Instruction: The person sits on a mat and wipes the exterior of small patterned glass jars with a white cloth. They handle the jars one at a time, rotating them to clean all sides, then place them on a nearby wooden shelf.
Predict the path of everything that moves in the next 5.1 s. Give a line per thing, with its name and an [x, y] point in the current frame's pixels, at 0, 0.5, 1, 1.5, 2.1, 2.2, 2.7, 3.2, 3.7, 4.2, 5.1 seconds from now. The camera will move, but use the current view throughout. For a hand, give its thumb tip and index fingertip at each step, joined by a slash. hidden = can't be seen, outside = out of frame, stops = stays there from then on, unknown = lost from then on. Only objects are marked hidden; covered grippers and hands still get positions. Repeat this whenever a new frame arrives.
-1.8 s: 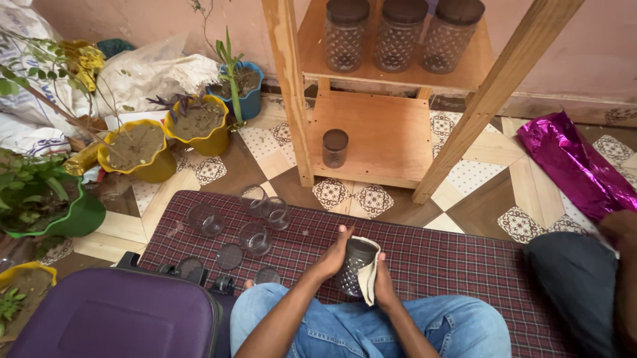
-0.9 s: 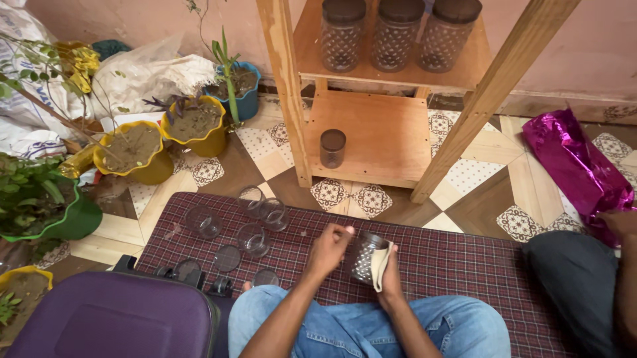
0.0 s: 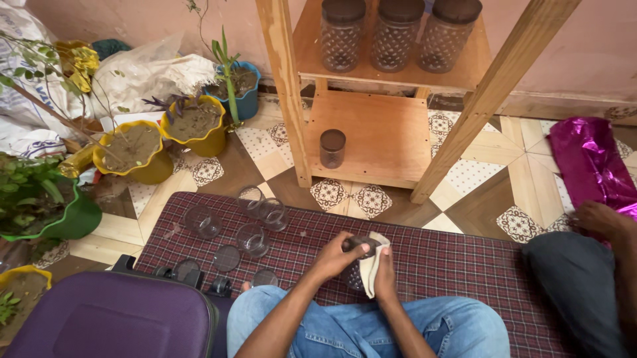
small patterned glass jar with dark lid: [359, 263] [358, 254] [359, 261] [359, 263] [358, 258] [356, 255] [360, 260] [364, 264] [359, 246] [350, 259] [358, 253]
white cloth: [371, 266] [362, 268] [372, 266] [377, 264] [368, 267] [365, 266] [371, 265] [384, 262] [375, 244] [372, 258] [372, 258]
left hand: [366, 249]/[356, 241] [362, 243]/[352, 232] [361, 243]/[364, 239] [369, 260]/[365, 240] [368, 256]/[353, 231] [367, 251]/[349, 230] [365, 252]/[352, 232] [366, 253]/[360, 233] [352, 231]/[351, 219] [351, 238]/[359, 231] [360, 235]/[368, 231]
right hand: [388, 250]/[376, 240] [379, 253]/[373, 242] [388, 252]/[369, 247] [377, 251]/[374, 244] [381, 252]/[373, 243] [376, 255]/[376, 242] [383, 251]/[370, 245] [386, 251]/[371, 245] [384, 254]/[395, 230] [604, 223]/[606, 204] [604, 208]/[584, 199]

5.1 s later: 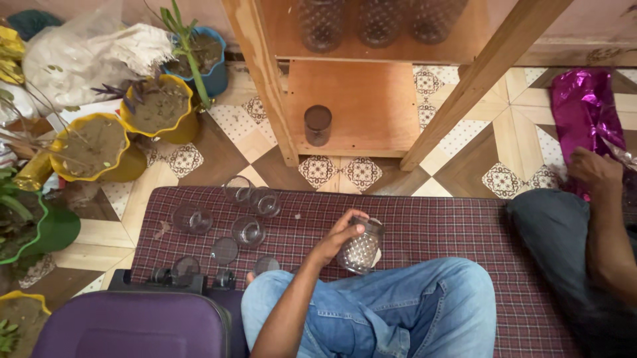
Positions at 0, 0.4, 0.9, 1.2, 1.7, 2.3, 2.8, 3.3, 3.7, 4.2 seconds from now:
right hand: [595, 177]/[576, 168] [575, 172]/[578, 158] [547, 189]/[540, 186] [601, 189]/[562, 198] [592, 201]/[582, 196] [584, 166]/[592, 170] [586, 197]/[576, 195] [591, 194]/[579, 186] [592, 189]/[580, 187] [598, 198]/[586, 180]

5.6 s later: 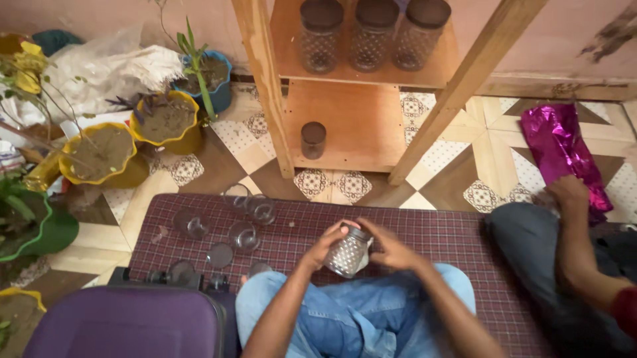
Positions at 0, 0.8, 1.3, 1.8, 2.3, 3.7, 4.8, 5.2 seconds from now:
small patterned glass jar with dark lid: [347, 252] [343, 262] [350, 261] [354, 258] [360, 249] [358, 252] [357, 265] [358, 263]
white cloth: [364, 258] [373, 269] [380, 264] [378, 267] [369, 263] [366, 270] [369, 262] [371, 260]
left hand: [346, 229]/[357, 228] [343, 242]/[349, 239] [346, 244]/[354, 232] [352, 245]/[358, 229] [358, 242]/[344, 226] [366, 248]/[356, 237] [367, 263]/[354, 238] [367, 265]/[353, 239]
right hand: [370, 256]/[362, 219] [377, 267]/[369, 253] [394, 248]/[378, 246] [373, 253]/[361, 248] [371, 251]/[372, 233] [370, 254]/[368, 235] [375, 240]/[357, 243] [378, 240]/[360, 240]

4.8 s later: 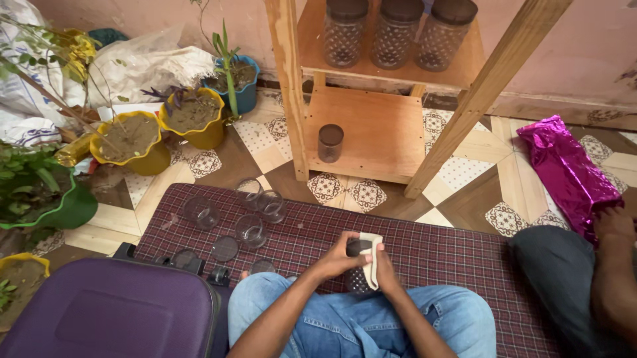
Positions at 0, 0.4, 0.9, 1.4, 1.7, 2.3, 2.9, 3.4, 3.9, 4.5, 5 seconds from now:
small patterned glass jar with dark lid: [359, 266] [360, 264] [359, 259] [368, 258] [369, 247] [359, 243] [358, 238] [357, 237] [356, 235] [350, 236] [352, 255]
white cloth: [371, 261] [374, 260] [374, 261] [380, 273] [384, 262] [372, 254] [375, 253] [376, 252] [381, 248] [392, 239] [358, 250]
left hand: [369, 260]/[358, 236] [369, 262]/[357, 237] [364, 253]/[359, 232] [359, 249]/[367, 230] [364, 249]/[360, 223] [368, 256]/[347, 217] [368, 250]/[343, 215] [366, 250]/[345, 217] [365, 248]/[342, 218] [361, 243]/[341, 213] [361, 256]/[353, 232]
right hand: [380, 242]/[362, 245] [384, 242]/[366, 242] [382, 244]/[361, 241] [379, 247]/[352, 259] [384, 242]/[358, 250] [380, 246]/[365, 242] [383, 243]/[368, 242] [386, 244]/[371, 243] [385, 242]/[375, 243] [403, 238]/[392, 235] [358, 258]/[357, 234]

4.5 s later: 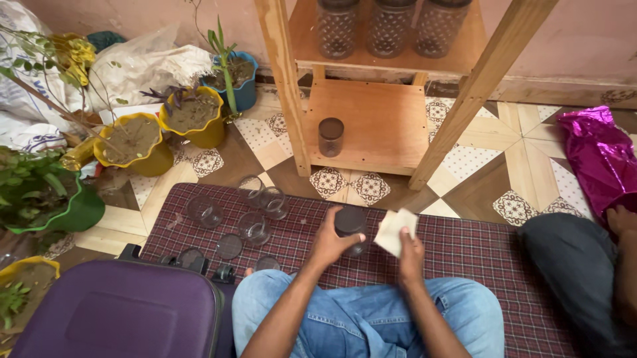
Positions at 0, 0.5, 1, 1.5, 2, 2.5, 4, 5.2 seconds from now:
small patterned glass jar with dark lid: [351, 231] [354, 249] [355, 246] [355, 243] [356, 240] [368, 254] [376, 257] [358, 257]
white cloth: [395, 232] [359, 245] [360, 245] [361, 245] [369, 239] [388, 232] [396, 232] [374, 240]
left hand: [363, 238]/[341, 208] [363, 250]/[355, 226] [359, 243]/[349, 222] [363, 249]/[359, 229] [364, 252]/[353, 218] [373, 250]/[348, 214] [366, 240]/[378, 246] [366, 250]/[358, 234]
right hand: [406, 230]/[395, 228] [359, 253]/[359, 229] [361, 247]/[362, 230] [361, 249]/[359, 230] [374, 240]/[367, 229] [395, 235]/[371, 231] [383, 242]/[374, 238] [374, 243]/[370, 226]

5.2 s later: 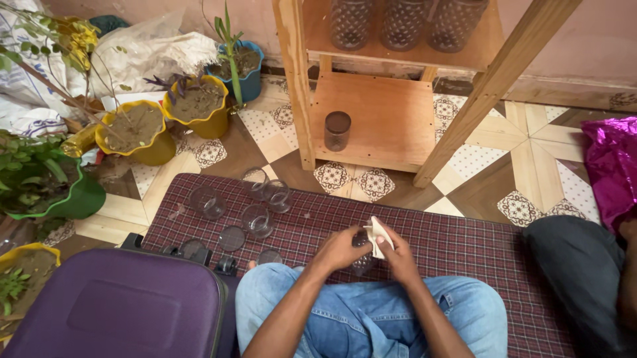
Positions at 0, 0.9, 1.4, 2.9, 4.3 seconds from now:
small patterned glass jar with dark lid: [362, 253] [362, 251] [362, 245] [369, 245] [378, 245]
white cloth: [378, 237] [382, 233] [380, 237] [388, 238] [392, 245]
left hand: [371, 246]/[363, 230] [369, 235]/[364, 237] [372, 237]/[360, 228] [365, 226]/[357, 229] [368, 266]/[372, 223]
right hand: [378, 239]/[374, 223] [379, 235]/[373, 225] [378, 238]/[376, 220] [387, 233]/[380, 229] [401, 228]/[377, 229]

